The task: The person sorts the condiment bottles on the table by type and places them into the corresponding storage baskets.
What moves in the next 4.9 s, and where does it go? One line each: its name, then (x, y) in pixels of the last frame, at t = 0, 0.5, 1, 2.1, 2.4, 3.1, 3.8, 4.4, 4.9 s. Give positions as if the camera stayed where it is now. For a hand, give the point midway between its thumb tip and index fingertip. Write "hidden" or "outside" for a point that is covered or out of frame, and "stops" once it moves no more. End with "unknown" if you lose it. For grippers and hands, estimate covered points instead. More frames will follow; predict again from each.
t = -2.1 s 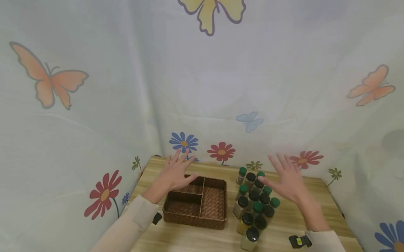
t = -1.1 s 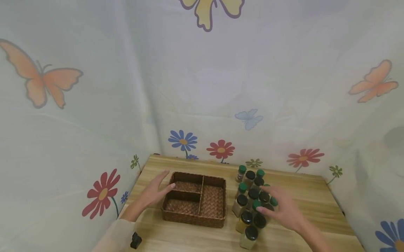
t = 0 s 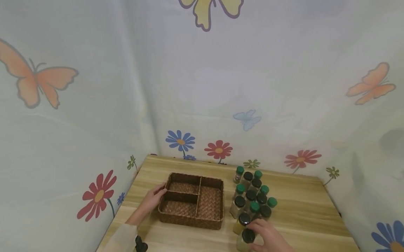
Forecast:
black-lidded jar of pale yellowish spice: (246, 239) (245, 242) (244, 242) (227, 194) (218, 187) (208, 184) stops
right hand: (241, 233) (239, 236) (239, 237) (223, 188) (213, 182) (203, 179) (201, 177) (223, 197) (236, 217)

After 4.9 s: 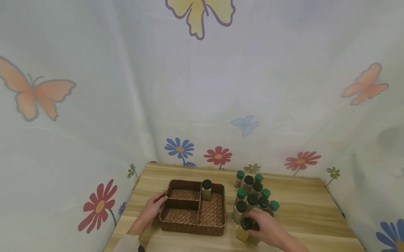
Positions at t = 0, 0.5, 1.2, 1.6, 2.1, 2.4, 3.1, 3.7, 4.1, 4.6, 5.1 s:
black-lidded jar of bright yellow spice: (244, 229) (244, 229) (243, 229) (238, 223) (211, 202) (192, 205) (171, 209) stops
right hand: (238, 222) (239, 223) (239, 223) (232, 216) (206, 197) (188, 199) (166, 204) (165, 204) (172, 203) (210, 208) (243, 218)

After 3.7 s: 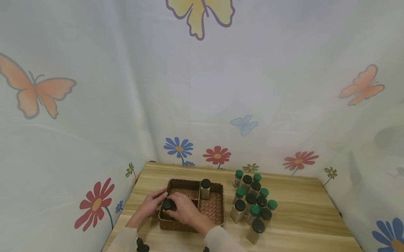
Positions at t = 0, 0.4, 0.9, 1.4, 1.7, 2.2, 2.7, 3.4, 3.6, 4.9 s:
black-lidded jar of dark spice: (256, 231) (256, 231) (256, 231) (256, 231) (256, 232) (256, 232) (256, 232) (250, 232) (239, 227) (182, 208)
right hand: (164, 203) (171, 202) (209, 207) (241, 217) (248, 221) (248, 225) (249, 226) (245, 225) (234, 220) (177, 202)

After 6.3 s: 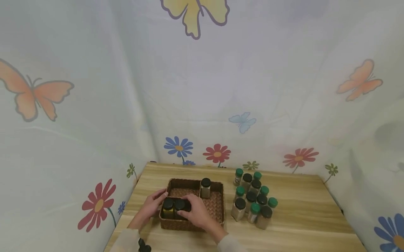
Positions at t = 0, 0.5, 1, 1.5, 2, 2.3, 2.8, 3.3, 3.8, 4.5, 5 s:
black-lidded jar of brown spice: (264, 217) (264, 217) (264, 217) (265, 217) (264, 217) (264, 217) (262, 220) (233, 212) (202, 205) (192, 208) (191, 211)
right hand: (176, 204) (191, 203) (240, 200) (259, 207) (259, 209) (259, 210) (255, 213) (230, 204) (199, 198) (187, 201) (186, 206)

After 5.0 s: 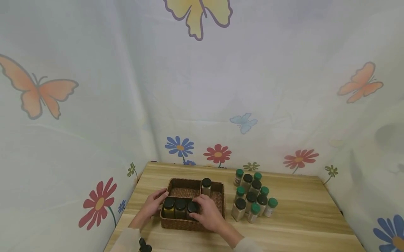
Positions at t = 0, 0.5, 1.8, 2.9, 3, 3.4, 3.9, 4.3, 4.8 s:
black-lidded jar of beige spice: (239, 209) (239, 209) (239, 208) (236, 211) (236, 211) (236, 212) (235, 195) (225, 185) (218, 184)
right hand: (187, 205) (187, 205) (236, 201) (230, 205) (230, 205) (229, 206) (228, 190) (220, 178) (213, 179)

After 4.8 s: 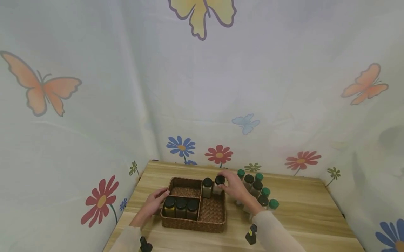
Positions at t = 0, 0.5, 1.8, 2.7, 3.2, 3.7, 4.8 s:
small green-capped spice bottle: (255, 214) (255, 214) (255, 214) (255, 214) (255, 215) (255, 217) (207, 186)
right hand: (214, 179) (214, 183) (232, 182) (252, 208) (251, 209) (250, 211) (204, 180)

